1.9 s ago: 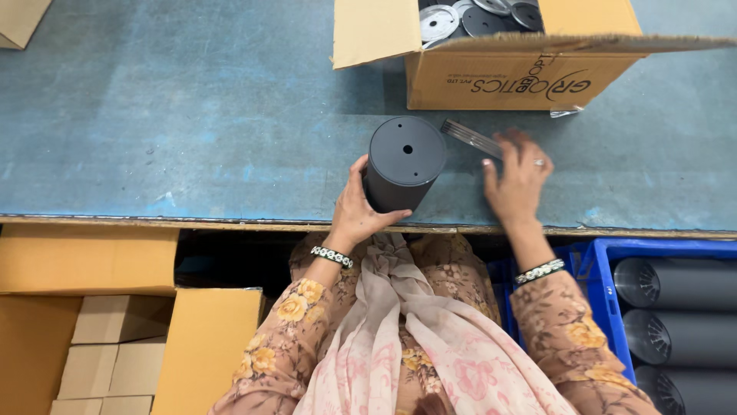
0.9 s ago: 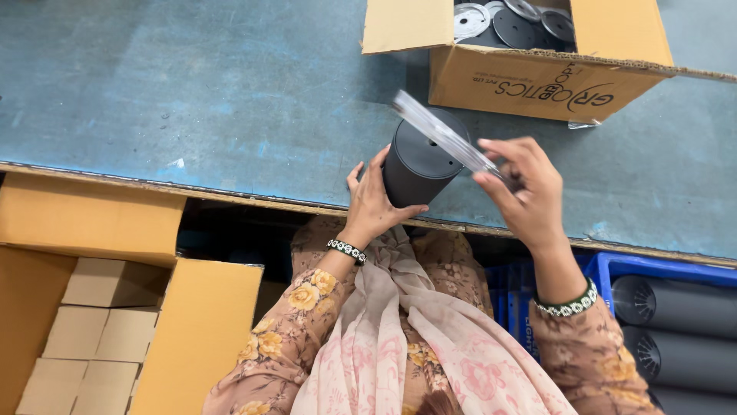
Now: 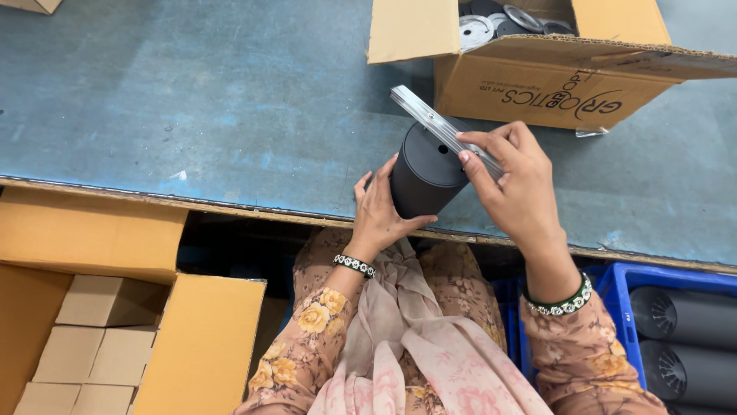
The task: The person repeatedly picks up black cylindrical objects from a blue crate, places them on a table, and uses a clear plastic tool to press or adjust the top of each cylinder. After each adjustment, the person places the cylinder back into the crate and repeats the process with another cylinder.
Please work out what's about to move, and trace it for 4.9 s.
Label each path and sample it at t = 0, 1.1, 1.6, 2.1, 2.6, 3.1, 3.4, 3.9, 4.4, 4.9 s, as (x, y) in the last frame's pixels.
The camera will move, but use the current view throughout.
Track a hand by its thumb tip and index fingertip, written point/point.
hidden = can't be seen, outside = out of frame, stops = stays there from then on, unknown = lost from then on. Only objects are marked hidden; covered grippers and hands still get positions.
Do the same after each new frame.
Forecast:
silvery bar tool with two pins: (449, 135) (439, 143) (447, 150) (445, 145) (443, 146) (446, 141) (450, 143) (442, 140) (540, 125) (528, 156)
left hand: (435, 223)/(395, 155) (451, 209)/(397, 149) (451, 210)/(397, 147) (452, 210)/(400, 149) (451, 207)/(402, 155) (450, 208)/(397, 147) (453, 211)/(399, 149) stops
right hand: (463, 155)/(463, 134) (430, 157)/(407, 139) (450, 204)/(447, 203) (486, 156)/(499, 143) (391, 175)/(399, 156) (490, 190)/(498, 170) (437, 126)/(459, 110) (433, 177)/(441, 120) (548, 152)/(550, 131) (486, 154)/(490, 122)

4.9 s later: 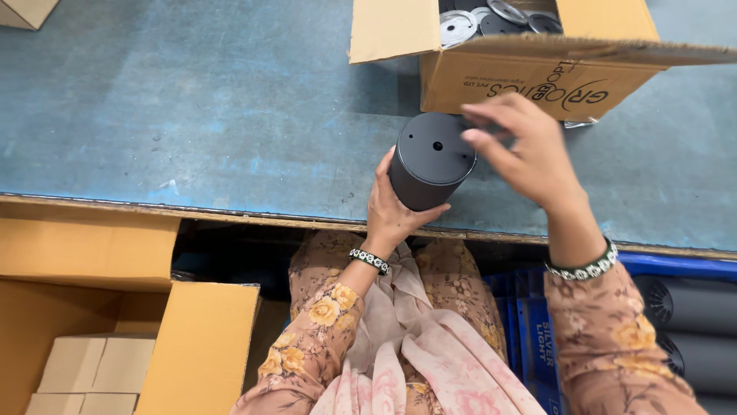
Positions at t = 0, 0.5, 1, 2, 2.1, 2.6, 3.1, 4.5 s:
black cylindrical housing: (431, 165) (429, 165) (428, 168) (521, 279) (553, 289) outside (677, 323) (638, 339)
silvery bar tool with two pins: (515, 144) (509, 167) stops
left hand: (446, 206)/(391, 147) (446, 207)/(389, 148) (445, 209)/(388, 150) (478, 279)/(528, 239) (490, 266)/(524, 199) (465, 237)/(488, 193) (470, 238)/(493, 197) (467, 235)/(494, 196)
right hand: (472, 142)/(474, 111) (457, 147)/(449, 118) unknown

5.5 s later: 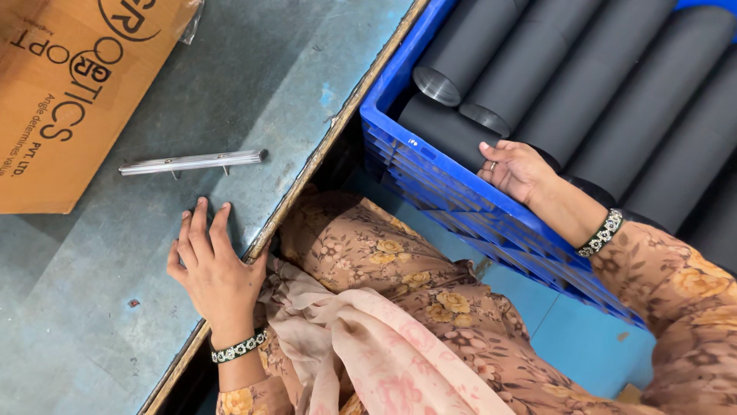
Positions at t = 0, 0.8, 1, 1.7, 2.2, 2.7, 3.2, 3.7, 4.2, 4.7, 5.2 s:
black cylindrical housing: (449, 133) (436, 120) (437, 123) (436, 124) (476, 108) (645, 81) (568, 79) (593, 73) (608, 79) (604, 80) (601, 79)
left hand: (263, 242)/(223, 207) (263, 242)/(222, 208) (263, 243)/(223, 208) (265, 245)/(225, 208) (259, 247)/(224, 210) (276, 240)/(229, 209) (279, 230)/(231, 198) (442, 175)/(435, 172) (423, 184)/(413, 180) (402, 192)/(395, 191) (406, 185)/(398, 186)
right hand: (482, 142)/(499, 151) (470, 135)/(485, 144) (467, 136)/(482, 145) (464, 138)/(476, 146) (550, 116)/(519, 104) (668, 111)/(646, 108) (637, 103)/(612, 80) (620, 110)/(604, 104) (628, 130)/(614, 122) stops

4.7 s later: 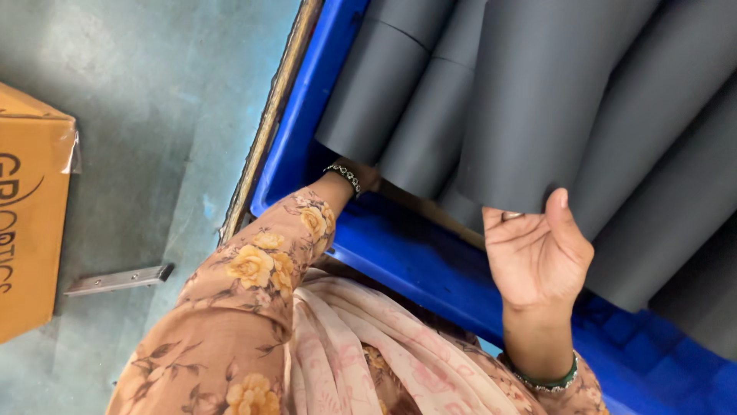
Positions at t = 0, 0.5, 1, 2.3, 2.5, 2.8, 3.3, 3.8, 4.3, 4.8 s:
black cylindrical housing: (541, 98) (538, 96) (537, 97) (527, 91) (518, 88) (414, 153) (386, 185) (371, 175) (369, 172) (345, 153)
left hand: (375, 185)/(370, 183) (378, 176)/(372, 176) (376, 194)/(368, 193) (400, 193)/(400, 189) (368, 199)/(358, 194) (254, 191)/(247, 161) (276, 182)/(254, 170) (268, 185)/(251, 178) (270, 181)/(254, 174) (252, 210)/(231, 198)
right hand: (565, 191)/(552, 159) (570, 189)/(557, 153) (562, 190)/(552, 153) (561, 175)/(546, 166) (560, 180)/(541, 162) (498, 203)/(473, 161) (433, 197)/(432, 201) (393, 172)/(405, 173) (387, 192)/(386, 185) (383, 192)/(395, 189)

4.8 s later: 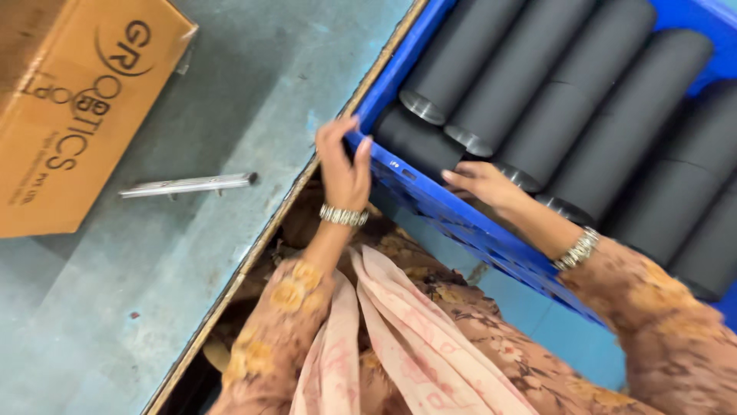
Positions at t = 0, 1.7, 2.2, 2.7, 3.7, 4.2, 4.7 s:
black cylindrical housing: (418, 141) hidden hidden hidden (395, 176) hidden hidden
black cylindrical housing: hidden outside outside outside (241, 347) (147, 377) (168, 319)
black round lid with three holes: hidden hidden outside (203, 379) (178, 349) (163, 333) (151, 308)
left hand: (362, 146)/(352, 130) outside outside outside (204, 405)/(148, 351) (209, 402)/outside (227, 336)/(125, 345)
right hand: (446, 173)/(450, 179) (327, 364)/(313, 359) (306, 370)/(292, 366) (281, 355)/(255, 302) (313, 334)/(276, 251) (196, 383)/(96, 314) (167, 251)/(127, 224)

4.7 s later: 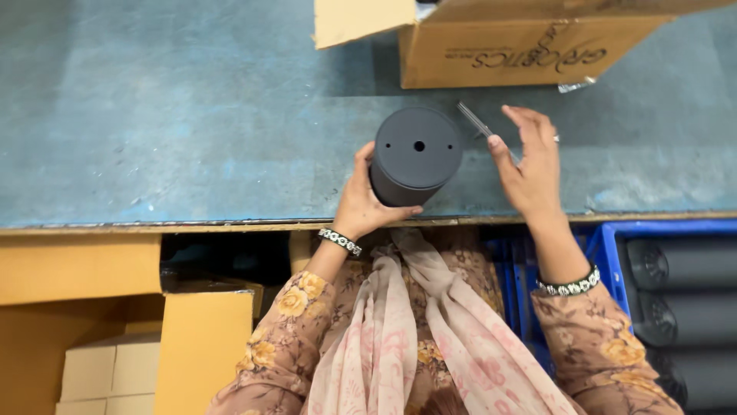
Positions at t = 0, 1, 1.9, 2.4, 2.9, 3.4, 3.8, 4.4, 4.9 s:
silvery bar tool with two pins: (488, 134) (404, 125) (410, 136) (416, 135) (425, 143) (417, 141) (430, 139) (417, 137) (426, 144)
right hand: (491, 140)/(506, 107) (427, 124)/(429, 126) (439, 139)/(427, 123) (428, 154)/(406, 122) (442, 170)/(427, 159) (437, 147)/(403, 120) (439, 152)/(429, 155) (436, 160)/(407, 127) (416, 152)/(427, 94)

